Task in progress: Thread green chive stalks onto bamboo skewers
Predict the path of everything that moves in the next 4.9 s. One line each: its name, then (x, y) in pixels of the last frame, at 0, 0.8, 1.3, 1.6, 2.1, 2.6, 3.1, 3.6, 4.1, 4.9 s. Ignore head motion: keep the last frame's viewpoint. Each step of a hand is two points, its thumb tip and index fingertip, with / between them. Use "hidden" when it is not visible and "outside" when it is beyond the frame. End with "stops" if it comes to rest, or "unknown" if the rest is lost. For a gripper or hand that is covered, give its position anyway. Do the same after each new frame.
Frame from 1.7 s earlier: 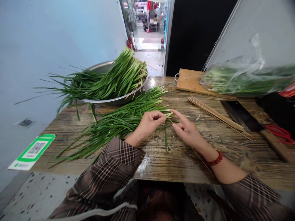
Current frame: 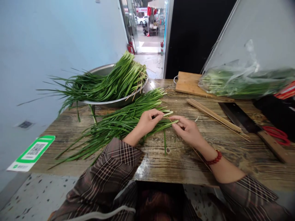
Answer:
bamboo skewer: (191, 147) (192, 148) (191, 147) (191, 147) (189, 147) (190, 148) (184, 157) (190, 152) (192, 149) (192, 149)
small bunch of green chives: (156, 129) (155, 129) (155, 129) (155, 129) (156, 129) (156, 129) (150, 140) (156, 130) stops
left hand: (163, 116)/(165, 118) (163, 116)/(166, 116) (164, 117)/(167, 117) (165, 118)/(167, 118) (165, 118)/(167, 120) (167, 121)/(171, 122) (162, 124)/(164, 122) (162, 117)/(162, 118) (166, 119)/(167, 118) (166, 119)/(168, 119)
right hand: (173, 125)/(169, 120) (173, 125)/(168, 119) (174, 125)/(168, 119) (174, 125)/(168, 120) (173, 124)/(174, 109) (173, 124)/(171, 121) (167, 138)/(167, 135) (173, 126)/(172, 123) (172, 125)/(168, 121) (173, 125)/(168, 120)

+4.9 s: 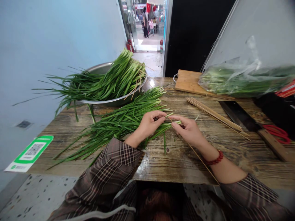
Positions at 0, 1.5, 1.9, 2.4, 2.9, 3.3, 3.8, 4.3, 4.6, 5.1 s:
bamboo skewer: (192, 149) (189, 148) (187, 142) (187, 142) (192, 138) (213, 130) (233, 124) (228, 125) (222, 131) (204, 136)
small bunch of green chives: (157, 130) (155, 128) (152, 124) (155, 126) (163, 121) (189, 103) (213, 83) (203, 89) (189, 100) (167, 122)
left hand: (166, 119)/(167, 118) (170, 123)/(171, 122) (167, 117)/(167, 119) (170, 120)/(171, 120) (161, 125)/(167, 115) (125, 115)/(129, 105) (137, 125)/(136, 115) (146, 112)/(145, 112) (152, 112)/(153, 103) (112, 149)/(121, 145)
right hand: (172, 125)/(168, 119) (180, 116)/(174, 114) (172, 123)/(170, 126) (171, 120)/(172, 121) (180, 115)/(181, 120) (217, 101)/(219, 106) (243, 98)/(247, 101) (238, 97)/(240, 101) (222, 97)/(221, 106) (196, 108)/(194, 113)

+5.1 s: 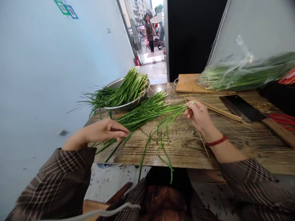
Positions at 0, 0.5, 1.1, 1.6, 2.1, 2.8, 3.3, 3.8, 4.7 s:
bamboo skewer: (196, 126) (190, 124) (184, 142) (183, 137) (183, 137) (183, 136) (184, 136) (187, 136) (187, 136)
small bunch of green chives: (165, 117) (165, 110) (152, 127) (157, 124) (157, 124) (158, 124) (158, 125) stops
left hand: (124, 136)/(130, 135) (158, 119)/(163, 103) (147, 134)/(151, 118) (163, 110)/(165, 108) (163, 109)/(163, 110) (161, 111)/(163, 111) (163, 113)/(166, 111) (164, 113)/(166, 113) (167, 118)/(172, 117)
right hand: (186, 103)/(187, 107) (185, 103)/(186, 107) (168, 118)/(170, 120) (171, 114)/(172, 116) (170, 114)/(171, 116) (170, 115)/(171, 117) (171, 116)/(168, 113) (171, 116)/(167, 114) (171, 117)/(169, 110)

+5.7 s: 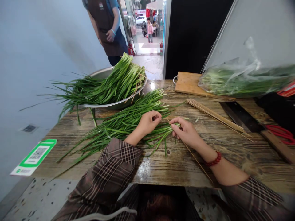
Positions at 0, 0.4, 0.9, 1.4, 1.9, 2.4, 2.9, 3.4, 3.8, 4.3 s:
left hand: (160, 118)/(161, 120) (163, 119)/(164, 119) (163, 121)/(166, 121) (158, 117)/(162, 117) (159, 124)/(160, 125) (162, 119)/(163, 119) (164, 120)/(165, 119) (165, 121)/(167, 121) (161, 120)/(164, 121) (160, 124)/(161, 125)
right hand: (171, 126)/(170, 125) (171, 126)/(167, 122) (172, 125)/(170, 116) (171, 130)/(170, 129) (171, 134)/(170, 132) (172, 126)/(169, 123) (171, 127)/(167, 121) (172, 126)/(171, 114) (172, 132)/(171, 129) (172, 134)/(171, 132)

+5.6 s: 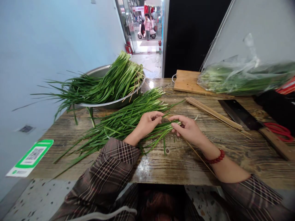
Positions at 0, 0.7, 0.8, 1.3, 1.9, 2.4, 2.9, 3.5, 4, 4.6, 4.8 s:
left hand: (162, 118)/(165, 117) (163, 119)/(165, 118) (163, 120)/(166, 119) (156, 115)/(159, 115) (155, 116)/(157, 118) (158, 113)/(161, 111) (155, 114)/(160, 111) (158, 115)/(159, 116) (160, 116)/(162, 116) (161, 117)/(164, 116) (161, 117)/(165, 116)

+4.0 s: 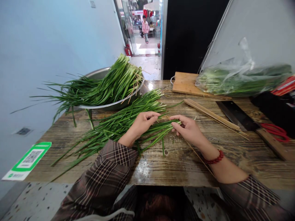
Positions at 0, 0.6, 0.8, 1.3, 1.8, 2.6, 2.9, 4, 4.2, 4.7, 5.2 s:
left hand: (159, 117)/(161, 117) (159, 119)/(163, 117) (159, 119)/(164, 118) (160, 120)/(165, 118) (158, 118)/(162, 115) (151, 118)/(152, 119) (154, 113)/(153, 114) (163, 118)/(164, 115) (162, 118)/(163, 117) (162, 118)/(163, 118) (165, 124)/(169, 124)
right hand: (171, 124)/(169, 120) (171, 124)/(169, 120) (171, 124)/(169, 119) (172, 123)/(171, 116) (171, 125)/(171, 121) (171, 131)/(169, 127) (171, 130)/(169, 126) (171, 126)/(168, 121) (171, 126)/(167, 120) (170, 126)/(167, 121) (171, 126)/(169, 118)

